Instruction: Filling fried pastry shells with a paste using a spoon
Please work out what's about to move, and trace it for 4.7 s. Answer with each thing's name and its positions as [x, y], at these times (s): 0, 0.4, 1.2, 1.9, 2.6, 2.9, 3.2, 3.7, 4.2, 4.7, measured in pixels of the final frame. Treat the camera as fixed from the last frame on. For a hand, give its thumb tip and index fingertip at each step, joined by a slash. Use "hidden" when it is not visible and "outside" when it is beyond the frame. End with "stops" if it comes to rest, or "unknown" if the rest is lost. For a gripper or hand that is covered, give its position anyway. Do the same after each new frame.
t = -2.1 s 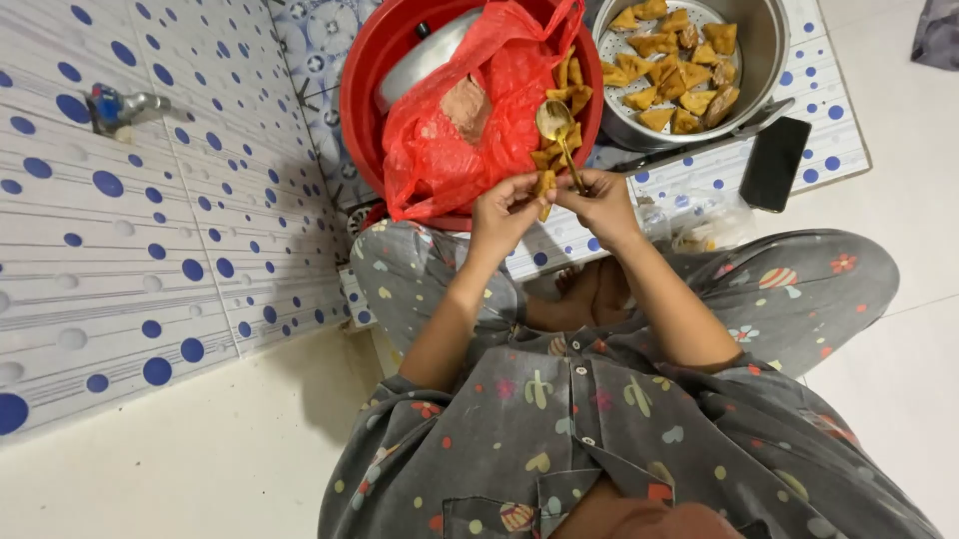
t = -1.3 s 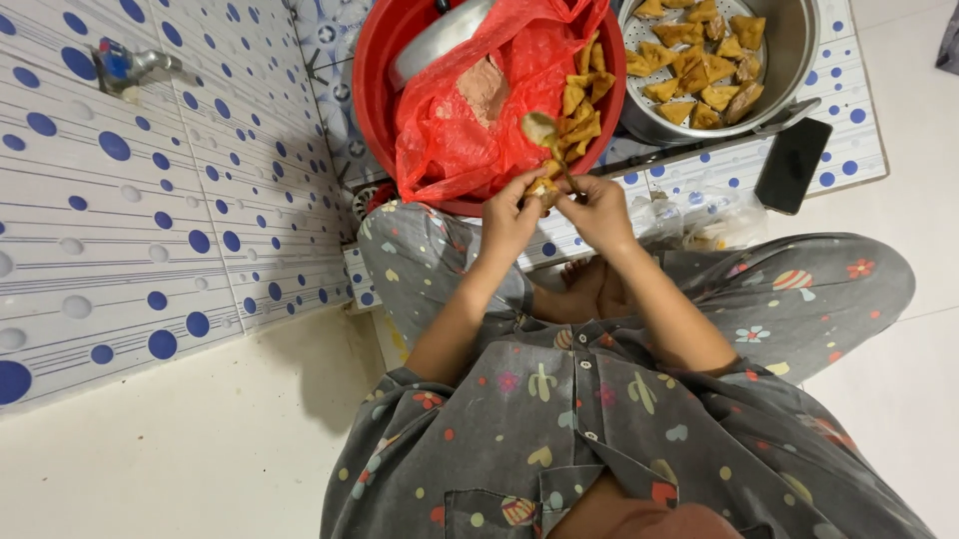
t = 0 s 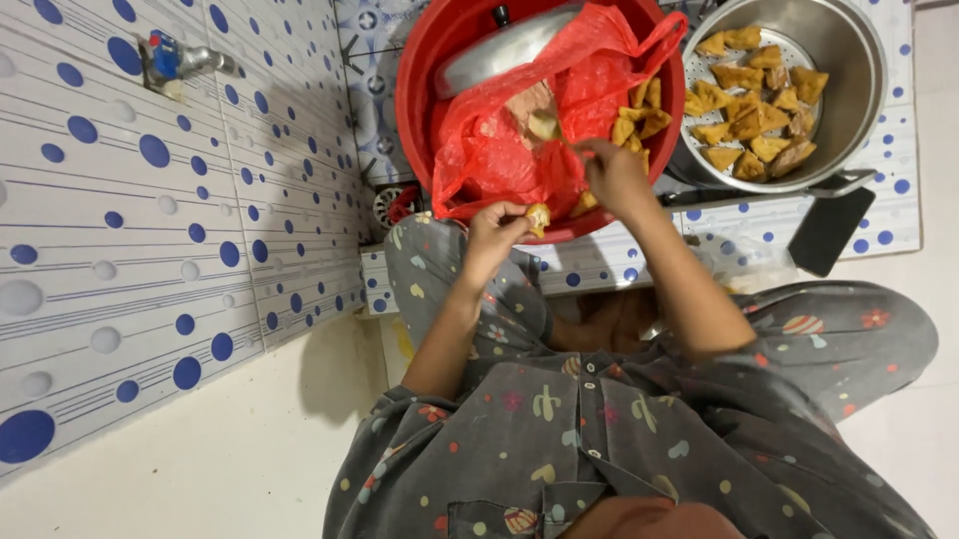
gold metal spoon: [563, 139] [555, 111] [549, 134] [565, 187] [584, 230] [624, 230] [604, 238] [594, 247] [595, 219] [565, 114]
triangular fried pastry shell: [536, 219] [530, 216] [525, 210] [527, 191] [544, 206] [523, 194] [546, 209] [547, 212] [548, 220] [524, 223]
left hand: [530, 220]/[526, 209] [523, 216]/[518, 204] [520, 209]/[513, 198] [513, 190]/[515, 189] [520, 208]/[527, 206] [506, 199]/[511, 193] [532, 212]/[527, 195] [533, 216]/[527, 198] [535, 220]/[534, 206] [511, 224]/[509, 215]
right hand: [588, 165]/[573, 150] [576, 122]/[575, 121] [564, 140]/[561, 134] [585, 210]/[580, 199] [610, 249]/[597, 238] [647, 248]/[636, 234] [636, 261]/[625, 252] [631, 267]/[618, 260] [629, 236]/[612, 229] [598, 135]/[591, 130]

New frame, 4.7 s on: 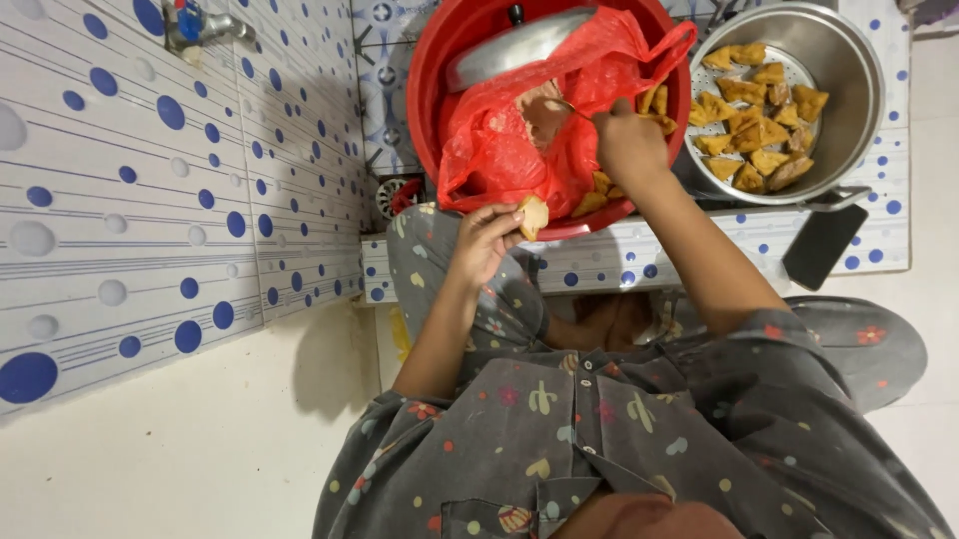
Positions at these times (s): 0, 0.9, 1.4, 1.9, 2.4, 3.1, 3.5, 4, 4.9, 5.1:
gold metal spoon: [577, 111] [553, 112] [571, 137] [583, 223] [597, 255] [616, 264] [614, 272] [633, 255] [632, 258] [649, 253]
triangular fried pastry shell: [532, 216] [518, 210] [515, 198] [548, 205] [560, 225] [567, 234] [574, 253] [562, 259] [538, 219] [555, 225]
left hand: [519, 216]/[517, 207] [499, 211]/[500, 202] [501, 198]/[500, 193] [528, 205]/[530, 204] [533, 225]/[544, 222] [551, 234]/[545, 215] [562, 251]/[557, 228] [551, 255]/[553, 241] [522, 218]/[523, 206] [535, 222]/[537, 210]
right hand: [609, 133]/[602, 128] [567, 113]/[564, 103] [604, 159]/[598, 147] [603, 242]/[597, 230] [625, 276]/[614, 265] [650, 288]/[639, 278] [651, 293]/[637, 286] [686, 284]/[665, 273] [670, 284]/[657, 270] [675, 281]/[668, 268]

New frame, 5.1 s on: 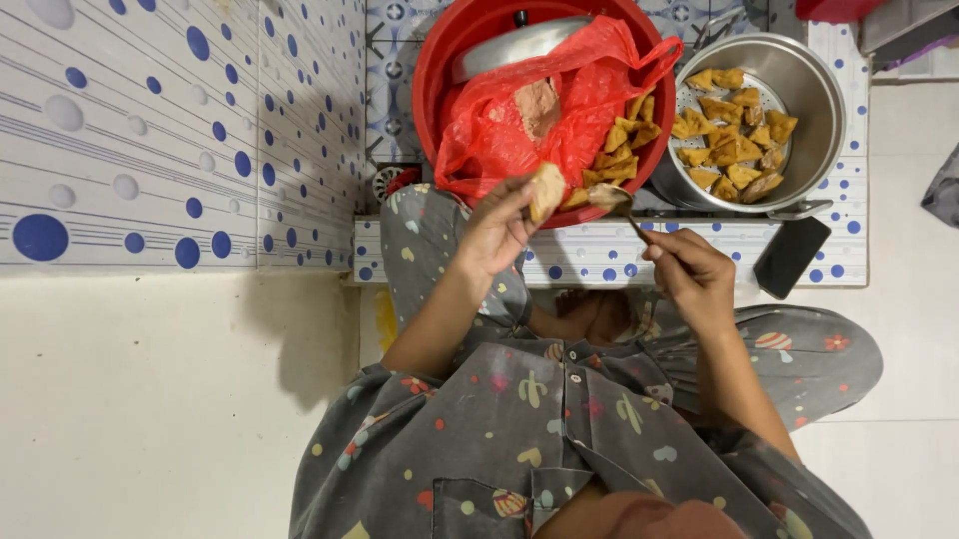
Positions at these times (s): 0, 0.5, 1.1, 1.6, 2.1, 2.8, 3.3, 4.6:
gold metal spoon: [631, 219] [623, 204] [648, 192] [615, 241] [629, 215] [639, 203] [614, 234] [770, 130]
triangular fried pastry shell: [545, 192] [579, 249] [593, 238] [575, 205] [573, 207] [581, 210] [570, 200] [775, 150]
left hand: [527, 187]/[530, 176] [570, 241]/[580, 225] [584, 228]/[593, 216] [569, 194]/[570, 180] [568, 196]/[567, 183] [571, 206]/[573, 190] [560, 194]/[561, 180] [575, 195]/[585, 185]
right hand: [653, 248]/[648, 233] [651, 231]/[643, 215] [645, 226]/[650, 193] [644, 266]/[636, 254] [650, 243]/[643, 227] [655, 234]/[652, 220] [643, 259]/[631, 246] [741, 166]/[779, 122]

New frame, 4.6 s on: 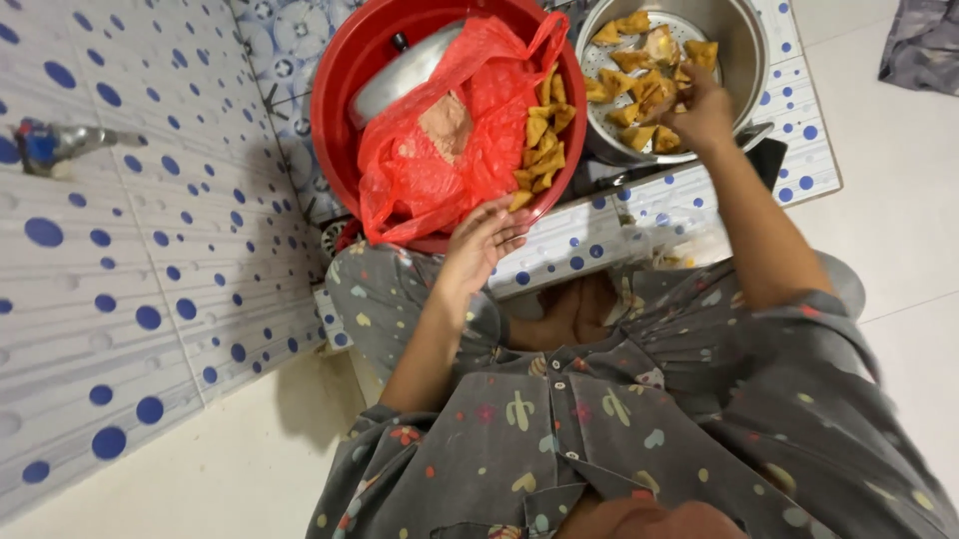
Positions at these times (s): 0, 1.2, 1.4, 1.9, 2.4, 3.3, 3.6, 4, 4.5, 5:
gold metal spoon: [676, 75] [584, 126] [569, 134] [548, 188] [555, 190] [522, 191] [519, 182] [496, 186] [478, 141] [457, 102]
triangular fried pastry shell: hidden [544, 155] [528, 158] [531, 212] [540, 221] [521, 235] [514, 232] [490, 233] [470, 228] [460, 225]
left hand: [502, 214]/[510, 198] [551, 166]/[548, 152] [524, 153]/[517, 149] [523, 220]/[520, 200] [554, 243]/[541, 206] [522, 230]/[520, 217] [507, 225]/[509, 218] [483, 226]/[479, 218] [465, 230]/[461, 222] [453, 227]/[454, 216]
right hand: [660, 119]/[682, 64] [569, 164]/[578, 145] [551, 167]/[564, 151] [532, 223]/[538, 212] [547, 229]/[553, 217] [532, 234]/[534, 227] [529, 226]/[529, 218] [508, 222]/[506, 213] [507, 158]/[497, 152] [479, 119]/[480, 111]

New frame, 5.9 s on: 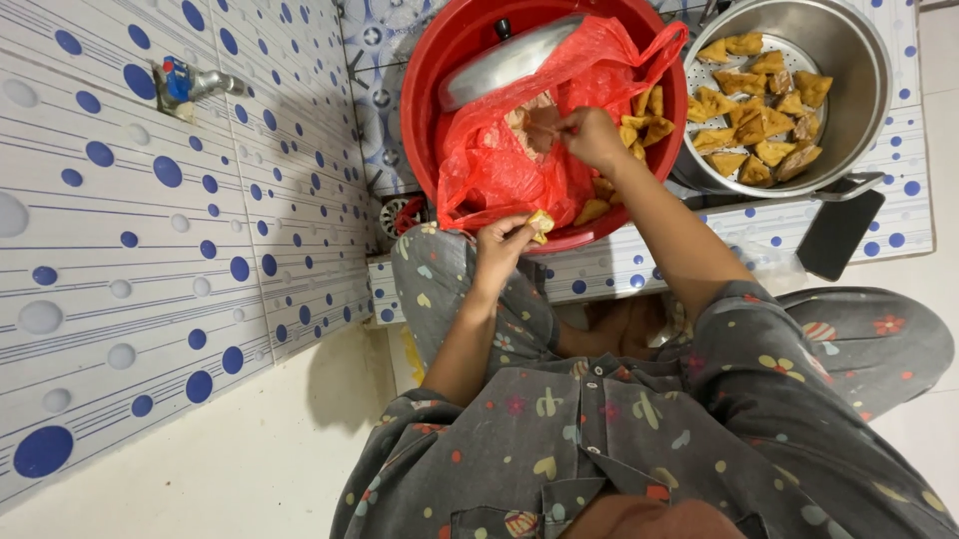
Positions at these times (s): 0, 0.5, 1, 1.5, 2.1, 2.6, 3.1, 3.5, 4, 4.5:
gold metal spoon: [551, 129] [582, 169] [587, 223] [591, 250] [603, 246] [591, 189] [544, 111] [537, 117] [560, 156] [566, 228]
triangular fried pastry shell: [539, 225] [530, 213] [548, 207] [547, 222] [545, 218] [510, 209] [501, 212] [499, 210] [497, 209] [527, 212]
left hand: [536, 226]/[533, 217] [522, 212]/[519, 208] [535, 206]/[535, 205] [523, 219]/[535, 219] [532, 222]/[527, 207] [496, 211]/[494, 203] [483, 220]/[486, 205] [483, 217]/[485, 202] [484, 211]/[483, 203] [505, 212]/[510, 209]
right hand: [560, 140]/[555, 132] [599, 189]/[599, 180] [610, 244]/[604, 232] [621, 267]/[609, 256] [633, 270]/[627, 259] [622, 207]/[617, 200] [558, 130]/[562, 123] [556, 134]/[554, 122] [591, 174]/[582, 164] [586, 247]/[580, 236]

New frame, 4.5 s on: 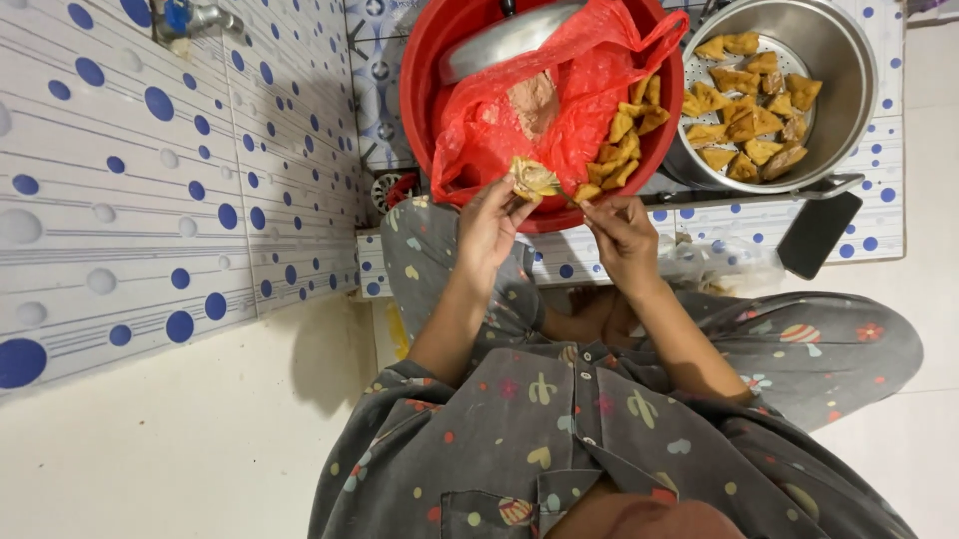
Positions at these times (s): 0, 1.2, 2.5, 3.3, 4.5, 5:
gold metal spoon: [568, 196] [592, 230] [603, 237] [619, 193] [814, 56] [843, 88]
triangular fried pastry shell: [529, 180] [554, 205] [536, 183] [609, 241] [793, 88] hidden
left hand: [507, 179]/[512, 176] [541, 205]/[536, 188] [520, 188]/[521, 173] [591, 229]/[603, 227] [599, 179]/[604, 174] [646, 143]/[640, 137]
right hand: [587, 217]/[582, 204] [622, 251]/[612, 241] [644, 258]/[632, 248] [611, 253]/[628, 161] [779, 97]/[816, 59] [801, 135]/[815, 117]

